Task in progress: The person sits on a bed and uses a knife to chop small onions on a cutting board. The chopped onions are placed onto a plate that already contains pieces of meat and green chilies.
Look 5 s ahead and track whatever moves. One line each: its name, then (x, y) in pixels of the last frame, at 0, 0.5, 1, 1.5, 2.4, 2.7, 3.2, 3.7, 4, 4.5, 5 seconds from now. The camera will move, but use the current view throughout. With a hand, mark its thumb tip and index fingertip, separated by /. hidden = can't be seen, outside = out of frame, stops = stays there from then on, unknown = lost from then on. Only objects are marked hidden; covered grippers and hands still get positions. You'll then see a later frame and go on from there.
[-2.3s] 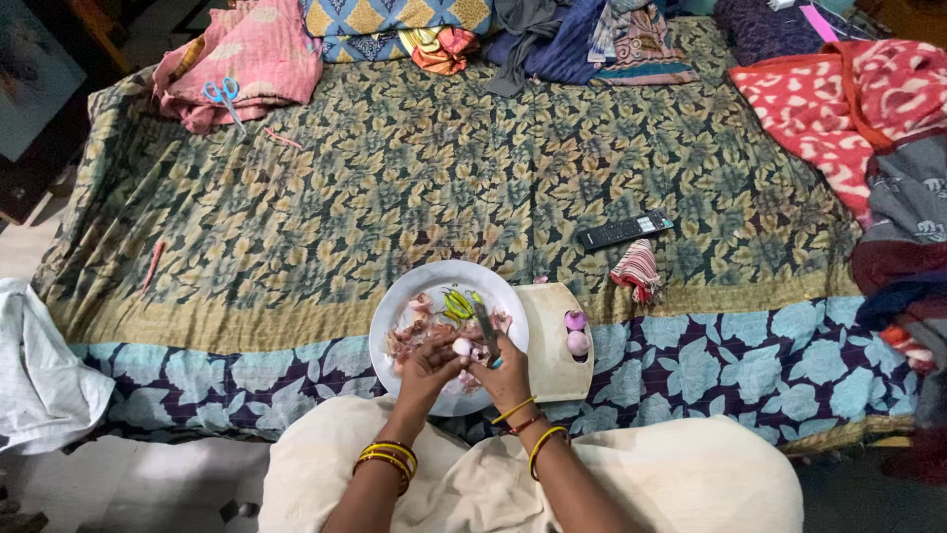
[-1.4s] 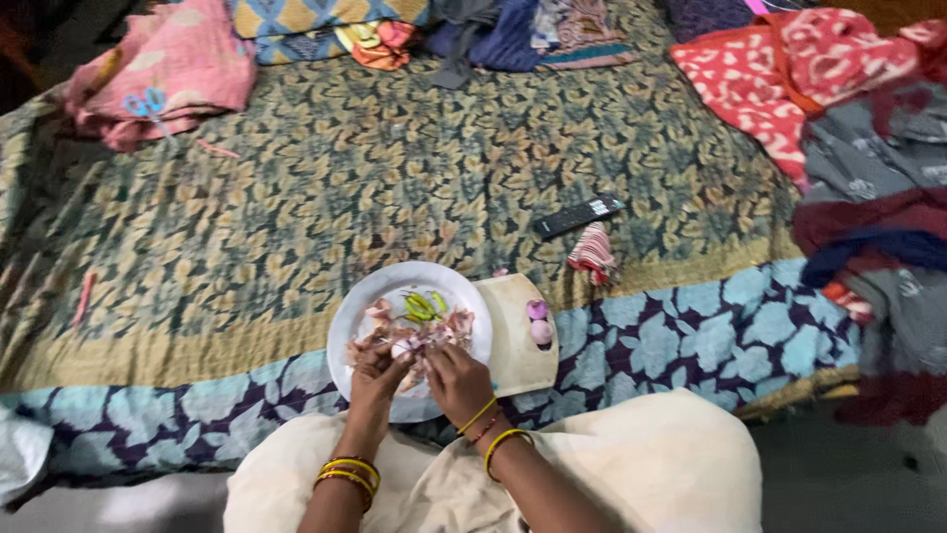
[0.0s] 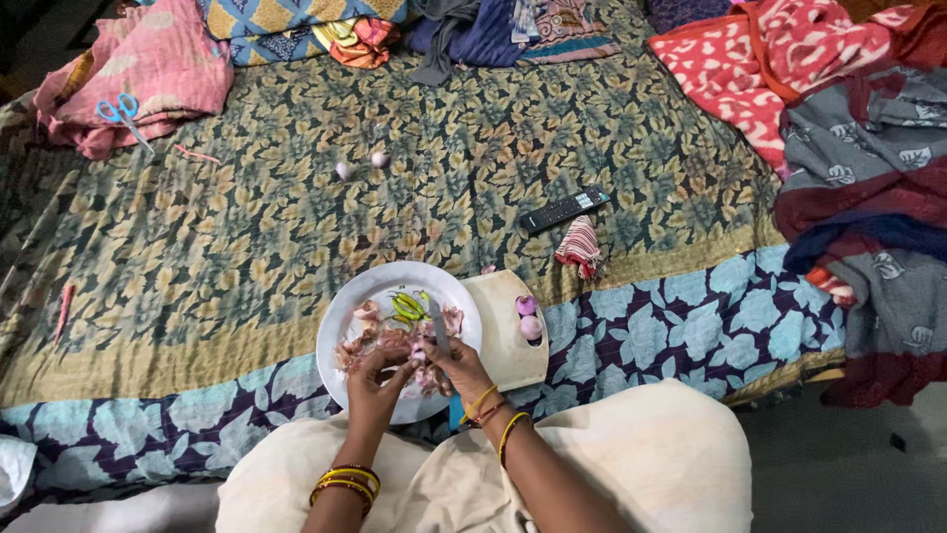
left hand: (413, 364)/(408, 355) (410, 372)/(406, 354) (406, 365)/(390, 354) (388, 356)/(376, 344) (402, 369)/(398, 363) (386, 356)/(381, 340) (420, 368)/(405, 338) (403, 361)/(397, 354) (402, 363)/(396, 357) (397, 363)/(392, 363) (401, 354)/(401, 343)
right hand: (427, 346)/(431, 357) (422, 357)/(420, 358) (415, 362)/(425, 373) (424, 369)/(414, 359) (420, 358)/(421, 365) (427, 354)/(423, 352) (428, 352)/(419, 344) (422, 353)/(417, 350) (418, 355)/(417, 347) (416, 358)/(415, 352) (414, 357)/(414, 341)

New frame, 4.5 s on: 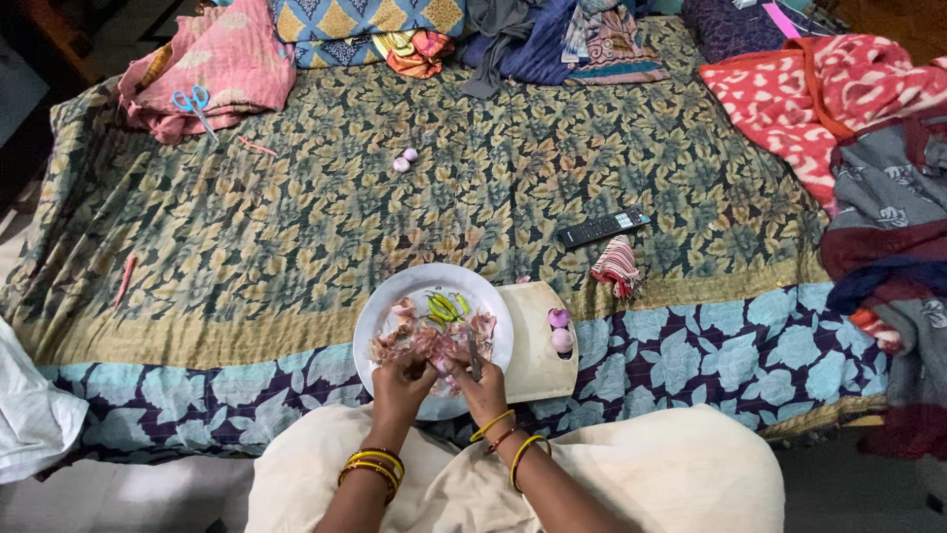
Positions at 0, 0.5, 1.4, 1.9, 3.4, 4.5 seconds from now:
small peeled onion: (445, 364) (448, 356) (447, 363) (447, 361) (443, 359) (419, 344)
left hand: (432, 367)/(427, 367) (435, 358)/(435, 348) (428, 357)/(431, 357) (432, 363)/(424, 352) (434, 362)/(435, 354) (416, 353)/(414, 330)

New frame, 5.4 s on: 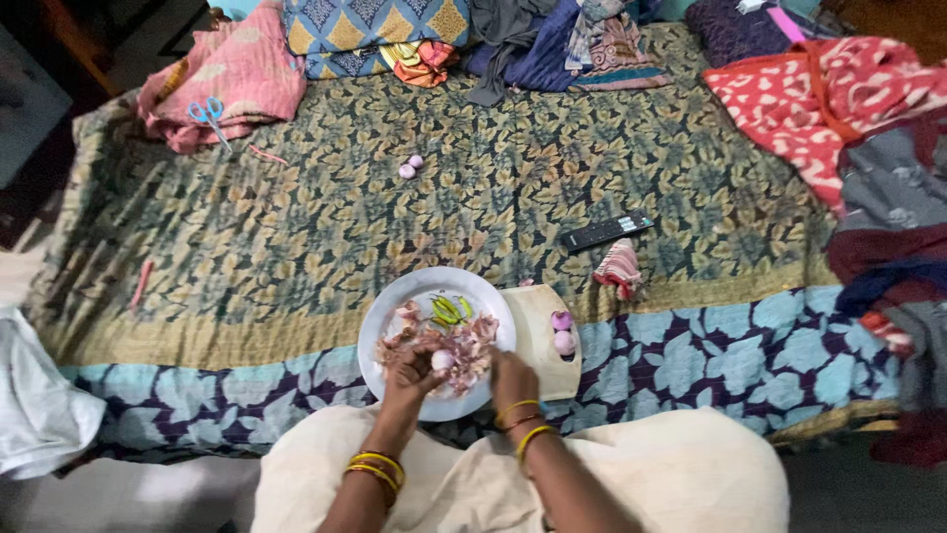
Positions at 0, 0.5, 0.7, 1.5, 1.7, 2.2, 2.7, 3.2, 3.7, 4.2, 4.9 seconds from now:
knife with blue handle: hidden (474, 369) hidden hidden hidden hidden hidden hidden hidden hidden (463, 348)
small peeled onion: (441, 360) (425, 351) (424, 355) (441, 361) (421, 352) (432, 358) (429, 360) (424, 356) (423, 357) (437, 359) (447, 357)
left hand: (445, 372)/(438, 348) (430, 361)/(424, 336) (431, 362)/(419, 336) (441, 370)/(427, 344) (422, 360)/(417, 338) (433, 366)/(428, 348) (432, 364)/(430, 351) (426, 361)/(425, 351) (428, 362)/(426, 350) (441, 368)/(440, 350) (435, 365)/(435, 354)
right hand: (493, 359)/(486, 349) (457, 374)/(447, 351) (456, 377)/(443, 350) (479, 358)/(476, 345) (463, 373)/(459, 354) (465, 370)/(456, 348) (460, 373)/(453, 352) (460, 379)/(451, 354) (458, 378)/(450, 356) (467, 357)/(469, 353) (447, 362)/(451, 369)

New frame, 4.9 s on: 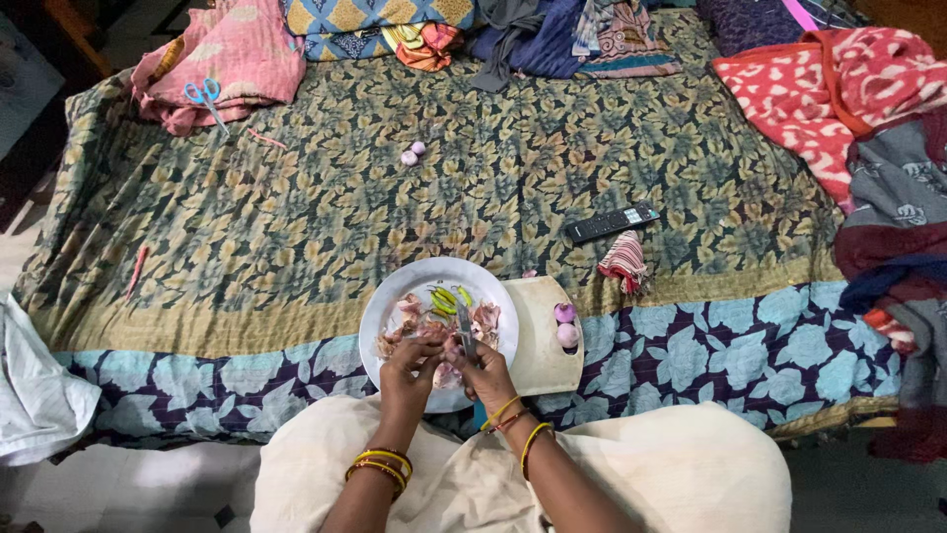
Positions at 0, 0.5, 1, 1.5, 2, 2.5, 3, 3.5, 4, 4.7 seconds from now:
knife with blue handle: (468, 341) (449, 353) (468, 342) (461, 361) (477, 352) (488, 349) (477, 350) (476, 350) (470, 326) (456, 344)
small peeled onion: (451, 349) (434, 369) (449, 360) (441, 366) (457, 351) (470, 346) (454, 349) (451, 348) (436, 340) (443, 351)
left hand: (439, 357)/(439, 346) (398, 339)/(397, 339) (440, 355)/(440, 348) (421, 348)/(417, 342) (421, 346)/(426, 344) (415, 344)/(418, 337) (448, 361)/(441, 340) (452, 367)/(442, 343) (438, 355)/(436, 331) (439, 356)/(451, 342)
right hand: (451, 355)/(454, 362) (436, 373)/(436, 373) (454, 359)/(455, 360) (438, 379)/(434, 364) (469, 345)/(461, 345) (479, 342)/(476, 342) (465, 352)/(461, 350) (461, 352)/(457, 346) (473, 337)/(468, 326) (444, 356)/(467, 366)

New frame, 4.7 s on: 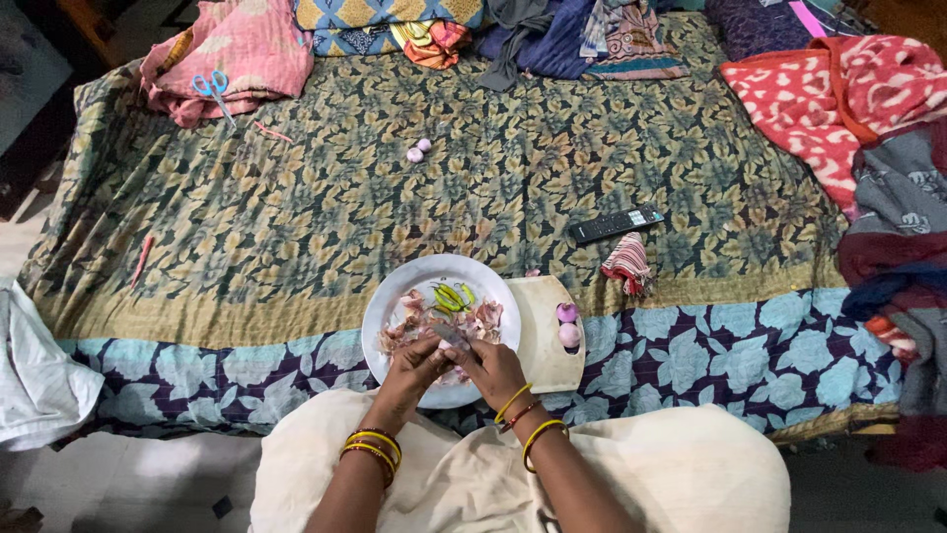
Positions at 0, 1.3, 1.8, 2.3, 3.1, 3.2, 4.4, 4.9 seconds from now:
knife with blue handle: (460, 342) (468, 340) (460, 344) (469, 334) (461, 347) (476, 325) (459, 334) (461, 341)
small peeled onion: (447, 348) (449, 346) (447, 350) (441, 344) (427, 342) (425, 337) (444, 351) (446, 349)
left hand: (443, 353)/(455, 340) (442, 357)/(452, 338) (445, 357)/(456, 345) (443, 354)/(443, 325) (437, 351)/(428, 331) (432, 348)/(426, 326) (444, 361)/(447, 343) (450, 358)/(445, 347)
right hand: (448, 354)/(470, 364) (447, 356)/(473, 351) (449, 357)/(467, 354) (457, 351)/(456, 340) (456, 358)/(452, 358) (466, 342)/(468, 348) (449, 353)/(449, 356) (459, 351)/(450, 365)

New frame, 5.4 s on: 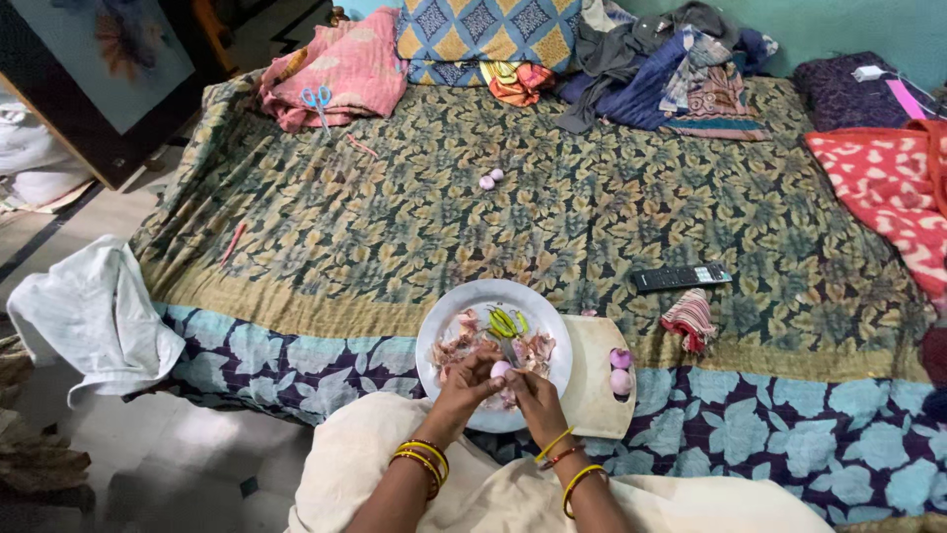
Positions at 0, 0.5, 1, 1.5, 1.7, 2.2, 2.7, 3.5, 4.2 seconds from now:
knife with blue handle: (511, 360) (514, 396) (528, 353) (549, 349) (570, 345) (597, 346) (631, 353) (613, 352) (636, 364)
small peeled onion: (500, 370) (499, 369) (447, 345) hidden hidden hidden (367, 357) (359, 314) (363, 295)
round steel plate with chilies and peels: (494, 355) (494, 355) (494, 355) (482, 353) (485, 357) (492, 355) (396, 280) (377, 288) (380, 291)
left hand: (501, 379)/(501, 360) (498, 385)/(500, 356) (453, 350)/(446, 334) (416, 340)/(414, 333) (399, 351)/(388, 349) (421, 354)/(420, 357) (361, 333)/(360, 334) (341, 317)/(333, 315) (470, 381)/(453, 360)
right hand: (513, 376)/(504, 381) (512, 371)/(513, 404) (529, 348)/(520, 356) (536, 356)/(547, 347) (558, 345)/(558, 355) (587, 345)/(579, 343) (620, 351)/(613, 348) (600, 355)/(597, 350) (624, 363)/(638, 372)

